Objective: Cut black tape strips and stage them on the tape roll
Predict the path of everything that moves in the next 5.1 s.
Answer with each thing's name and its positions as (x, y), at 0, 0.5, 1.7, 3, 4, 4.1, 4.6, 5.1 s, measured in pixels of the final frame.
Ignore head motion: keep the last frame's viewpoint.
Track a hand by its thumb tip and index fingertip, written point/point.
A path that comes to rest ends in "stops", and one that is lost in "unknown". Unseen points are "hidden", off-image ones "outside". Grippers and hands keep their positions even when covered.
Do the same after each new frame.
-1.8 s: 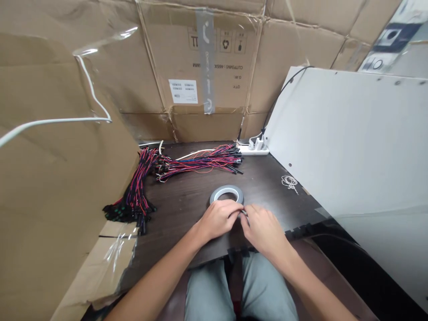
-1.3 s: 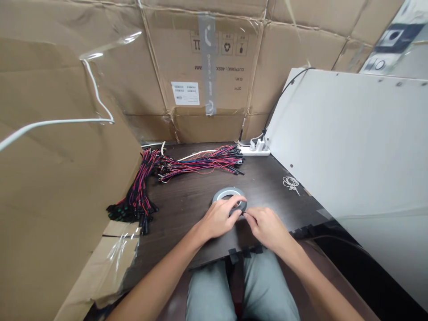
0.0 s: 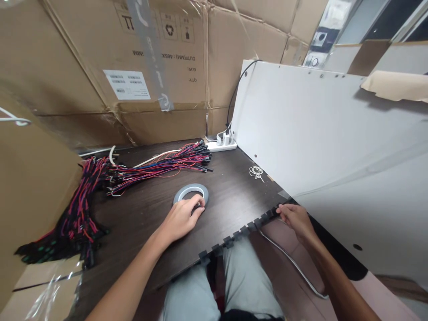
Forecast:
black tape strip: hidden hidden hidden (208, 210) (285, 206) stops
left hand: (202, 207)/(202, 209) (202, 207)/(203, 209) (203, 216)/(206, 196) (201, 215)/(209, 205) (199, 208)/(199, 204) stops
right hand: (276, 204)/(277, 212) (276, 204)/(278, 214) (211, 203)/(209, 208) (212, 211)/(211, 217) (283, 205)/(287, 214) (285, 203)/(290, 212) (284, 203)/(286, 210) (280, 202)/(289, 214)

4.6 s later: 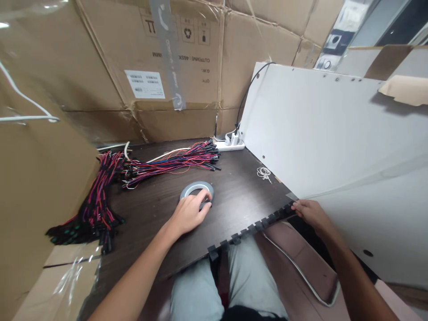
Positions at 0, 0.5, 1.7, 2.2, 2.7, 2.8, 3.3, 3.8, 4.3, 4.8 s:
black tape strip: hidden hidden hidden hidden hidden hidden (218, 207) (217, 204) (208, 231) (196, 265)
left hand: (208, 204)/(209, 201) (207, 205)/(209, 202) (205, 204)/(207, 202) (207, 209)/(210, 200) (211, 207)/(213, 194) (211, 206)/(216, 195) (212, 205)/(218, 203) (210, 208)/(216, 202) (204, 201)/(199, 202) (204, 205)/(201, 207)
right hand: (293, 203)/(294, 211) (288, 203)/(297, 215) (288, 211)/(293, 226) (255, 213)/(253, 218) (218, 200)/(213, 202) (219, 201)/(213, 204) (228, 206)/(234, 189) (219, 205)/(219, 212) unknown

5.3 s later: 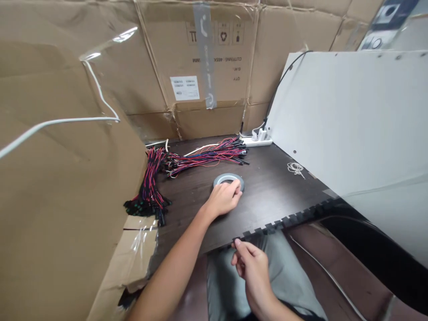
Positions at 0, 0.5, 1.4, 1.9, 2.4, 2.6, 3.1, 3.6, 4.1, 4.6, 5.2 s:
roll of black tape: (229, 185) (227, 185) (229, 185) (236, 181) (237, 181) (236, 183) (234, 186) (234, 184) (231, 182) (214, 181) (258, 180)
black tape strip: hidden hidden hidden hidden hidden hidden hidden (246, 191) hidden hidden (216, 209)
left hand: (238, 193)/(237, 193) (238, 193)/(237, 194) (240, 192)/(238, 194) (243, 196)/(238, 185) (246, 194)/(241, 185) (245, 195)/(243, 187) (243, 195)/(246, 188) (242, 191)/(247, 191) (237, 187)/(236, 175) (228, 184)/(223, 182) (260, 194)/(259, 193)
right hand: (235, 237)/(231, 250) (234, 235)/(231, 248) (241, 246)/(240, 261) (253, 185)/(247, 176) (254, 183)/(248, 178) (254, 186)/(248, 185) (249, 190)/(249, 195) (253, 192)/(248, 194) (306, 196)/(302, 195) (314, 208)/(307, 207) (295, 227)/(288, 227)

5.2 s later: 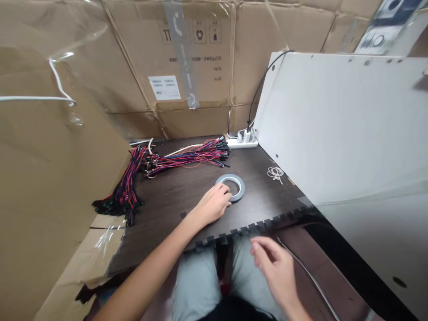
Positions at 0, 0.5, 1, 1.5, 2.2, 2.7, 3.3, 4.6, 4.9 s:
roll of black tape: (230, 187) (227, 192) (225, 191) (226, 190) (225, 190) (226, 194) stops
black tape strip: hidden (249, 236) (238, 195) (239, 196) (239, 197) (237, 204) (235, 205) (232, 210) (232, 211)
black tape strip: hidden hidden hidden hidden (229, 250) (238, 198) (239, 197) (238, 207) (238, 207)
left hand: (230, 202)/(230, 201) (226, 208)/(227, 203) (227, 208)/(228, 203) (231, 207)/(230, 202) (228, 207)/(229, 203) (223, 210)/(228, 206) (228, 210)/(227, 207) (221, 212)/(228, 209) (222, 211)/(228, 209)
right hand: (253, 240)/(249, 238) (247, 230)/(246, 241) (238, 193)/(245, 200) (241, 198)/(257, 209) (236, 237)/(235, 249) (238, 197)/(244, 202) (241, 199)/(253, 210) (240, 198)/(245, 204) (240, 199)/(250, 207)

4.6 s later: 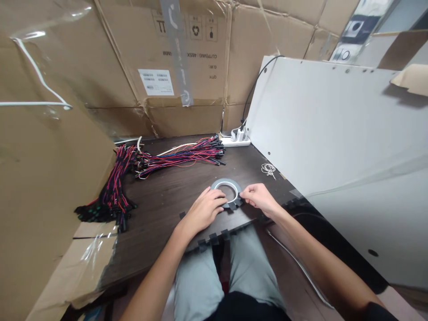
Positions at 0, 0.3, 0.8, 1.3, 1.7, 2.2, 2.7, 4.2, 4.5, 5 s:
black tape strip: (238, 202) (238, 202) (239, 201) (239, 208) stops
black tape strip: (241, 195) (241, 195) (241, 194) (244, 203) stops
black tape strip: hidden hidden (261, 219) (246, 194) (245, 196) (245, 197) (245, 196) (247, 200) stops
right hand: (240, 194)/(245, 200) (240, 195)/(250, 202) (261, 224)/(259, 228) (247, 193)/(254, 201) (244, 195)/(250, 200) (244, 196)/(250, 200) (243, 196)/(250, 200) (246, 190)/(252, 196) (244, 191)/(250, 197) (243, 192)/(251, 196)

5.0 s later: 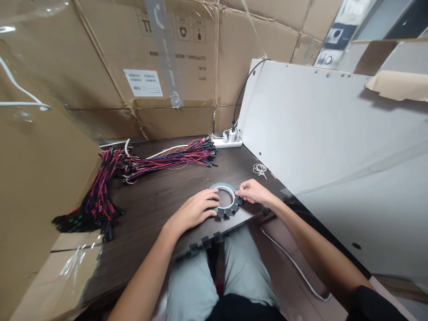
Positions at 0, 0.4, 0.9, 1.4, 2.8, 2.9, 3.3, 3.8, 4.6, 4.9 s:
black tape strip: hidden hidden (265, 210) (238, 188) (239, 195) stops
black tape strip: hidden hidden hidden hidden hidden hidden hidden (271, 207) (235, 187) (235, 188)
left hand: (217, 213)/(220, 210) (217, 212)/(219, 210) (217, 211)/(224, 208) (202, 202)/(218, 202) (203, 203)/(217, 203) (203, 202)/(217, 203) (201, 202)/(217, 201) (201, 202)/(216, 201) (202, 205)/(216, 203) (203, 205)/(216, 203)
right hand: (234, 193)/(243, 198) (243, 196)/(258, 203) (266, 213)/(263, 218) (239, 188)/(244, 193) (238, 196)/(242, 201) (237, 196)/(242, 201) (237, 193)/(253, 201) (270, 208)/(268, 214) (233, 188)/(239, 192) (232, 188)/(241, 192)

